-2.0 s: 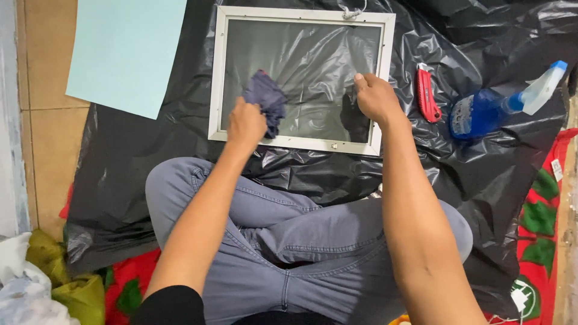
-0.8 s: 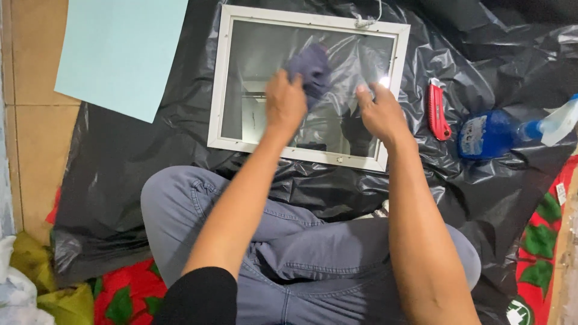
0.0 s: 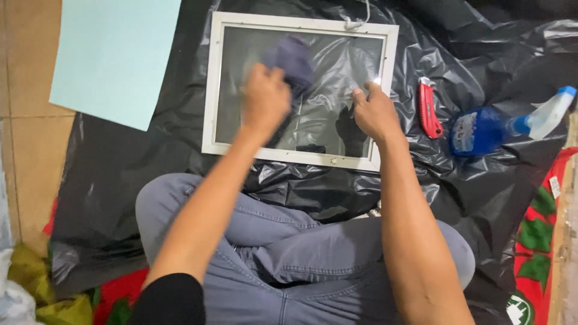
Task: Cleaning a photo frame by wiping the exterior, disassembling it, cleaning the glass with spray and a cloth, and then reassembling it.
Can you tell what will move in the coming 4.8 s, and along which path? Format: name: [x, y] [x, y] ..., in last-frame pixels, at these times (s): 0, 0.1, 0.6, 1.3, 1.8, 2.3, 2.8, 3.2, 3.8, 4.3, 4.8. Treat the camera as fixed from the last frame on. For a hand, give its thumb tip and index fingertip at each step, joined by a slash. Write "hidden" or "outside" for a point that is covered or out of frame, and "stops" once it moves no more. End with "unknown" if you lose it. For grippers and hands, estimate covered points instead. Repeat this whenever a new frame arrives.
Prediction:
dark blue-gray cloth: [292, 63] [340, 76] [296, 66] [350, 75] [385, 49] [315, 47] [235, 58] [326, 92] [229, 93] [181, 96] [206, 98]
blue spray bottle: [495, 128] [495, 128] [495, 128] [495, 128] [495, 128] [495, 128] [495, 128] [495, 128] [495, 128] [495, 128] [527, 141]
left hand: [284, 85]/[282, 78] [326, 97]/[326, 85] [284, 80]/[281, 74] [330, 81]/[350, 51] [366, 65]/[382, 46] [295, 65]/[309, 45] [223, 64]/[220, 60] [309, 111]/[326, 81] [217, 106]/[221, 92] [178, 98]/[175, 84] [198, 98]/[199, 88]
right hand: [359, 91]/[368, 86] [368, 91]/[377, 84] [351, 102]/[361, 91] [352, 115]/[355, 111] [343, 120]/[351, 104] [342, 120]/[348, 113] [344, 120]/[349, 112] [352, 115]/[355, 105] [353, 114]/[357, 105] outside [542, 118]/[569, 99]

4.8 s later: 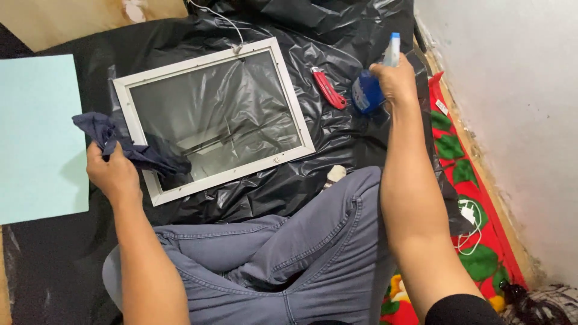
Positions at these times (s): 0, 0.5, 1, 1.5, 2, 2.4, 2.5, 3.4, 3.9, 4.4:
dark blue-gray cloth: [125, 144] [126, 142] [125, 140] [126, 139] [128, 137] [134, 134] [136, 132] [202, 140] [203, 137] [214, 137]
blue spray bottle: [375, 86] [326, 105] [283, 138] [289, 138] [294, 109] [370, 65] [376, 70] [369, 71] stops
left hand: [116, 146]/[114, 137] [119, 139]/[111, 132] [113, 134]/[109, 128] [116, 134]/[110, 126] [121, 135]/[115, 127] [127, 132]/[122, 126] [126, 131]/[123, 127] [183, 136]/[197, 124] [177, 131]/[184, 124] [206, 134]/[153, 104]
right hand: [376, 69]/[385, 53] [315, 92]/[311, 85] [257, 136]/[258, 126] [262, 131]/[267, 121] [293, 87]/[285, 80] [380, 36]/[378, 34] [388, 42]/[388, 38] [222, 144]/[224, 137] [230, 146]/[232, 142] [229, 128]/[230, 125]

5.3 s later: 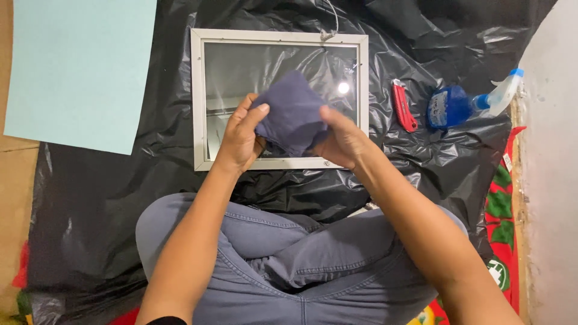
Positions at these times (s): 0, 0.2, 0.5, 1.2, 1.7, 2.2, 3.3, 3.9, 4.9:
dark blue-gray cloth: [292, 114] [331, 103] [337, 105] [245, 115] [336, 99] [240, 115] [331, 111] [233, 119] [269, 110]
left hand: [267, 106]/[268, 104] [252, 89]/[247, 84] [204, 102]/[183, 99] [200, 110]/[187, 96] [197, 114]/[200, 113] [207, 112]/[205, 111] [214, 104]/[207, 100] [206, 106]/[205, 96] [204, 107]/[205, 102]
right hand: [317, 107]/[299, 99] [334, 102]/[340, 90] [336, 117]/[342, 103] [234, 136]/[225, 117] [329, 113]/[333, 100] [238, 133]/[233, 117] [333, 122]/[327, 111] [243, 135]/[233, 133] [271, 140]/[264, 132]

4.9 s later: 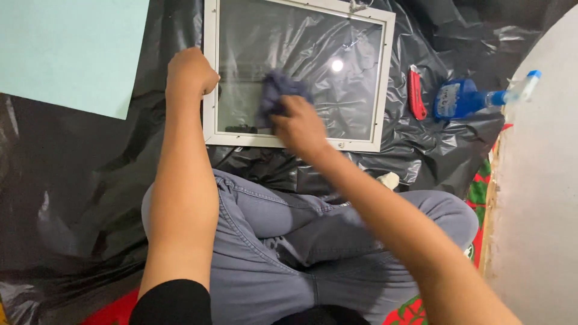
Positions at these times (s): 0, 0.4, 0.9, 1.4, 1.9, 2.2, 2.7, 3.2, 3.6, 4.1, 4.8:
dark blue-gray cloth: [282, 96] [359, 97] [256, 89] [357, 92] [283, 76] [376, 76] [257, 49] [271, 14] [382, 38] [284, 27] [354, 39]
left hand: [200, 80]/[200, 74] [199, 75]/[198, 71] [207, 75]/[196, 69] [213, 76]/[195, 62] [214, 77]/[197, 59] [215, 76]/[200, 62] [221, 75]/[206, 63] [224, 77]/[206, 67] [224, 77]/[204, 64] [220, 77]/[205, 70] [219, 76]/[198, 64]
right hand: [280, 129]/[273, 119] [354, 119]/[350, 109] [253, 111]/[253, 102] [343, 102]/[352, 97] [274, 93]/[273, 77] [365, 88]/[372, 75] [247, 69]/[239, 51] [263, 37]/[257, 16] [372, 55]/[379, 36] [275, 45]/[281, 27] [339, 57]/[340, 32]

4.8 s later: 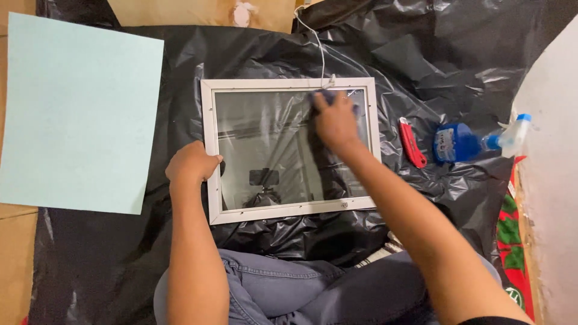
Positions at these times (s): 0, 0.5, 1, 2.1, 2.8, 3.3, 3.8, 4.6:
dark blue-gray cloth: [331, 100] [337, 97] [233, 100] [232, 119] [342, 122] [238, 132] [352, 125] [256, 162]
left hand: [215, 158]/[196, 150] [218, 157]/[203, 151] [212, 157]/[203, 151] [213, 157]/[200, 151] [205, 144]/[192, 138] [205, 144]/[195, 141] [207, 143]/[191, 136] [259, 161]/[241, 138]
right hand: [321, 118]/[317, 97] [328, 107]/[334, 99] [230, 120]/[228, 97] [226, 132]/[224, 107] [331, 134]/[337, 111] [235, 150]/[227, 123] [342, 136]/[350, 117] [336, 203]/[334, 180]

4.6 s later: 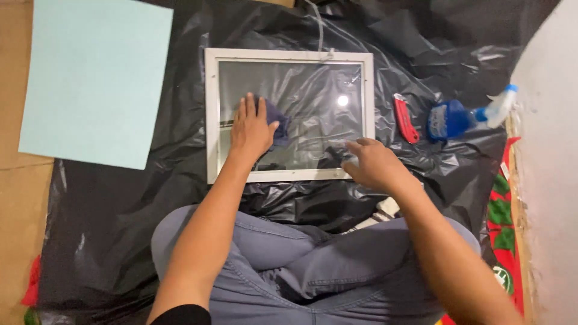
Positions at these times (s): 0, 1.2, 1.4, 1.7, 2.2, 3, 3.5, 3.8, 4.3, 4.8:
dark blue-gray cloth: [273, 123] [315, 123] [351, 115] [355, 90] [351, 142] [354, 110] [342, 158] [304, 161] [269, 167] [309, 163]
left hand: [275, 121]/[260, 100] [319, 121]/[323, 109] [350, 122]/[356, 112] [353, 92]/[359, 79] [350, 148]/[356, 144] [349, 109]/[354, 104] [337, 175]/[345, 162] [299, 179]/[304, 157] [264, 157]/[257, 152] [307, 155]/[307, 152]
right hand: [342, 164]/[345, 144] [347, 157]/[346, 155] [351, 145]/[350, 148] [406, 105]/[398, 112] [415, 111]/[402, 109] [413, 105]/[400, 101] [376, 114]/[364, 112] [349, 121]/[345, 124] [346, 120]/[343, 129] [346, 121]/[343, 130]

